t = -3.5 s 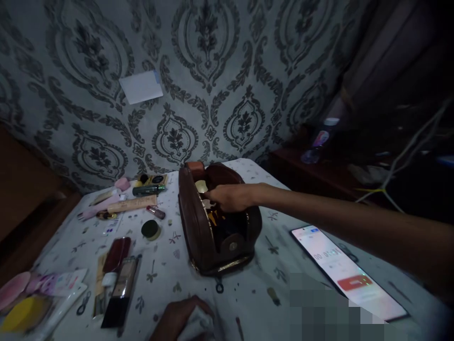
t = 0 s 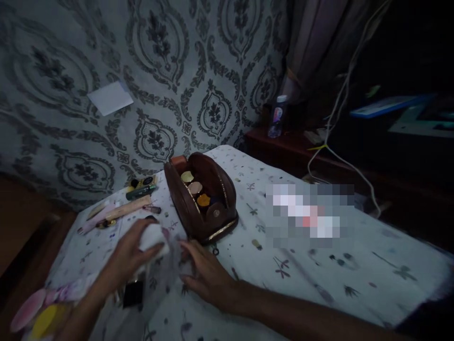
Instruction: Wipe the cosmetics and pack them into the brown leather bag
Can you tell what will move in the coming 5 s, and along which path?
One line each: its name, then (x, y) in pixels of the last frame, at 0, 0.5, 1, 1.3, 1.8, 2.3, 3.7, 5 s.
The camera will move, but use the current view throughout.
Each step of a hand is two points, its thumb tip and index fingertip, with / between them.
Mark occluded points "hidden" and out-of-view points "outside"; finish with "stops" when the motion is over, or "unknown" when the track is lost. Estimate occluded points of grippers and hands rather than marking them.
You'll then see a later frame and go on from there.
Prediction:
white wipe: (152, 239) (148, 271) (173, 275) (161, 268) (161, 277) (32, 331) (130, 320) (150, 260)
round pink jar: (166, 237) (175, 275) (186, 279) (179, 282) (178, 284) (176, 281) (168, 278) hidden
small jar with yellow lid: (50, 320) (50, 320) (50, 320) (50, 320) (50, 320) (44, 322) (148, 304) (179, 313)
left hand: (160, 239)/(155, 223) (147, 259)/(156, 258) (174, 266)/(177, 263) (162, 264)/(166, 252) (155, 283)/(163, 264) (51, 323)/(35, 315) (154, 323)/(145, 290) (155, 264)/(154, 248)
right hand: (184, 282)/(177, 248) (181, 293)/(174, 269) (179, 300)/(177, 276) (177, 300)/(170, 270) (176, 300)/(169, 271) (178, 301)/(169, 269) (173, 299)/(164, 267) (184, 336)/(163, 313)

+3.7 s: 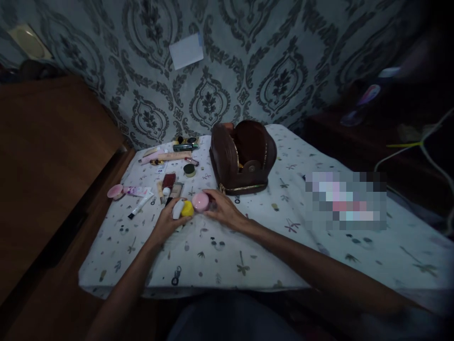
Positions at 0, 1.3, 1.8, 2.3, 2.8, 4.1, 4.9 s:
white wipe: (177, 209) (193, 186) (215, 209) (205, 209) (203, 208) (205, 219) (202, 210)
round pink jar: (201, 202) hidden (191, 188) stops
small jar with yellow lid: (187, 209) (205, 221) (211, 214) (216, 206) (212, 210) (212, 200) (210, 202)
left hand: (192, 216)/(187, 201) (197, 188)/(197, 180) (215, 197)/(222, 198) (208, 193)/(216, 194) (206, 191)/(208, 197) (213, 209)/(210, 190) (200, 192)/(207, 197)
right hand: (204, 212)/(202, 193) (207, 230)/(198, 214) (212, 216)/(206, 203) (210, 212)/(209, 200) (207, 220)/(207, 205) (213, 207)/(213, 197) (210, 209)/(211, 195)

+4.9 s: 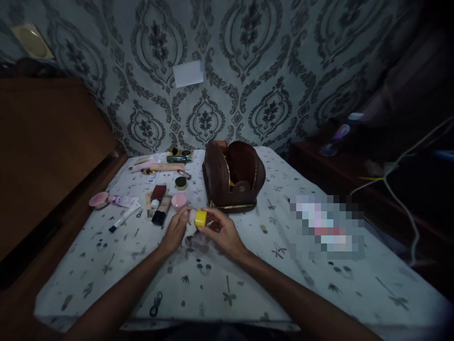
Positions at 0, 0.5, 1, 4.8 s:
white wipe: (189, 227) (204, 236) (201, 184) (232, 152)
small jar with yellow lid: (199, 219) (213, 212) (232, 204) (236, 172)
left hand: (189, 209)/(196, 213) (204, 224)/(208, 222) (199, 188)/(209, 184) (238, 140)/(244, 147)
right hand: (199, 227)/(200, 211) (203, 237)/(200, 231) (228, 211)/(228, 199) unknown

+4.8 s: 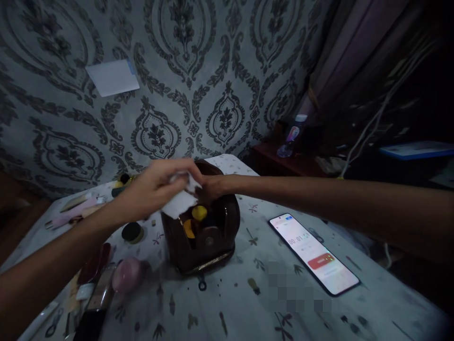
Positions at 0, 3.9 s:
white wipe: (181, 199) (161, 196)
left hand: (187, 178)/(198, 186) (162, 166)/(170, 169)

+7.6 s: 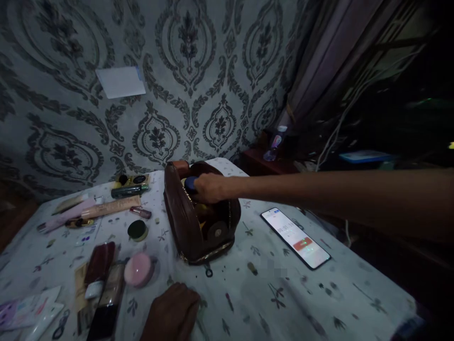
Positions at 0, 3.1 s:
left hand: (194, 300)/(200, 307) (189, 214)/(189, 208)

